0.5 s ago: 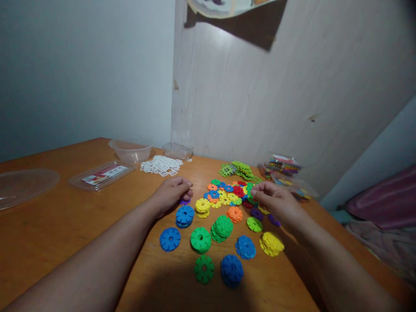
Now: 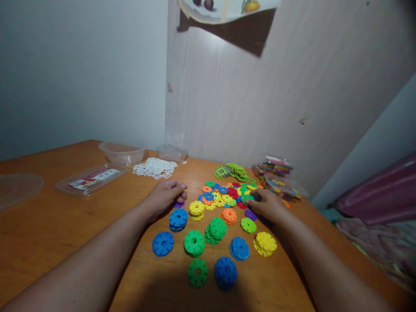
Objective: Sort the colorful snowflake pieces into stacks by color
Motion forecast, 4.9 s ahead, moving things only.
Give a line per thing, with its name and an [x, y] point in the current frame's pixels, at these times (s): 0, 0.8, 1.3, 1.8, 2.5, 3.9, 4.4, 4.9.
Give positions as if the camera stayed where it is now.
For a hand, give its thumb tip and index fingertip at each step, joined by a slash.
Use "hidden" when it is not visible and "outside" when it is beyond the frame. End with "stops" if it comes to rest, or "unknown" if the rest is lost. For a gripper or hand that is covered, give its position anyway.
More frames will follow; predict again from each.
green snowflake piece: [248, 199] [272, 220] [275, 237] stops
purple snowflake piece: [250, 214] [250, 214] [250, 214] [250, 214] [250, 214] [272, 211] [273, 218] [277, 224]
right hand: [248, 201]/[252, 197] [268, 213]/[274, 217] [266, 220]/[274, 219] [265, 218]/[273, 217] [256, 222]/[249, 213] [270, 207]/[273, 212] [269, 218]/[275, 218] [258, 212]/[266, 210]

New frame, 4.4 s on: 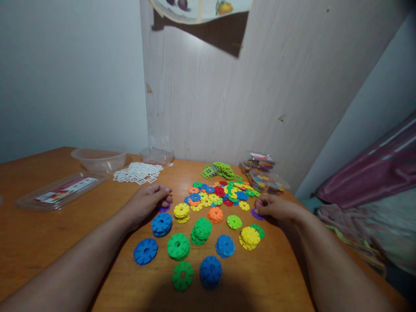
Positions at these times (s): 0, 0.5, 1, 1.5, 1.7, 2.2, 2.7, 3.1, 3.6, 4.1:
yellow snowflake piece: [244, 205] [243, 205] [244, 205] [252, 216] [256, 231] [253, 236] [253, 236] [253, 236] [253, 236] hidden
yellow snowflake piece: hidden hidden hidden hidden hidden hidden hidden [241, 190] [242, 191] [256, 232]
right hand: [255, 213]/[260, 212] [244, 208]/[252, 206] [243, 208]/[249, 204] [251, 210]/[253, 211] [255, 225]/[255, 224] [246, 200]/[248, 201] [236, 199]/[235, 196] [235, 198]/[236, 193] [245, 191]/[248, 196] [256, 224]/[260, 224]

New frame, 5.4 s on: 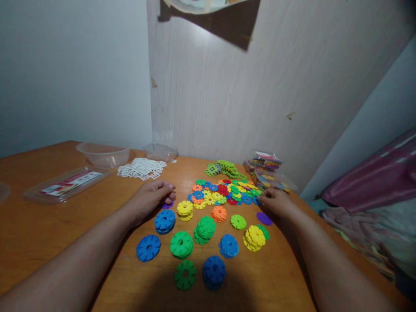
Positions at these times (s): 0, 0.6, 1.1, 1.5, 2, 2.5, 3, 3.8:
blue snowflake piece: [256, 200] [255, 198] [249, 205] [247, 212] [247, 212] hidden hidden hidden
blue snowflake piece: [246, 199] [246, 199] [246, 199] [246, 199] [247, 200] [247, 205] [248, 212] [248, 212]
right hand: [259, 199]/[263, 201] [256, 194]/[262, 200] [251, 201]/[255, 204] [249, 203]/[256, 205] [245, 200]/[254, 200] unknown

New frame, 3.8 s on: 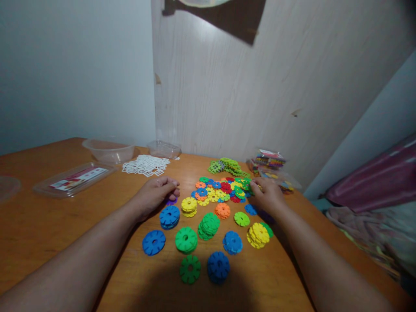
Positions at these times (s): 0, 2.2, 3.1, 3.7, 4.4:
green snowflake piece: [247, 185] [268, 214] [268, 228] stops
right hand: [252, 184]/[250, 187] [266, 206]/[273, 214] [238, 200]/[241, 195] [239, 200]/[241, 196] [248, 189]/[244, 186]

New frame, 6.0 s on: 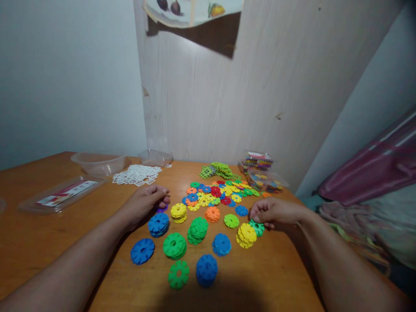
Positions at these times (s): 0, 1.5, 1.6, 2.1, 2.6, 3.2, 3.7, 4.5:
yellow snowflake piece: hidden hidden hidden [243, 192] [243, 193] [253, 230] stops
right hand: [256, 223]/[255, 221] [227, 206]/[229, 201] [228, 205]/[230, 201] [240, 197]/[242, 199] [242, 193]/[243, 198] [250, 222]/[254, 223] [237, 198]/[236, 193] [274, 193]/[271, 196]

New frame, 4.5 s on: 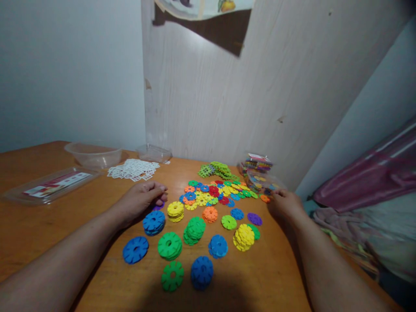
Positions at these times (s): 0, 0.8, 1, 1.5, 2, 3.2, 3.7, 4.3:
orange snowflake piece: [265, 198] [251, 199] [251, 201] stops
stack of yellow snowflake pieces: [244, 237] [244, 237] [244, 237] [244, 237] [245, 240] outside [132, 291] [134, 288]
right hand: [271, 196]/[269, 199] [248, 201]/[254, 206] [252, 199]/[256, 202] [246, 227]/[246, 223] [245, 254]/[240, 234] outside outside/[137, 288] outside/[143, 285]

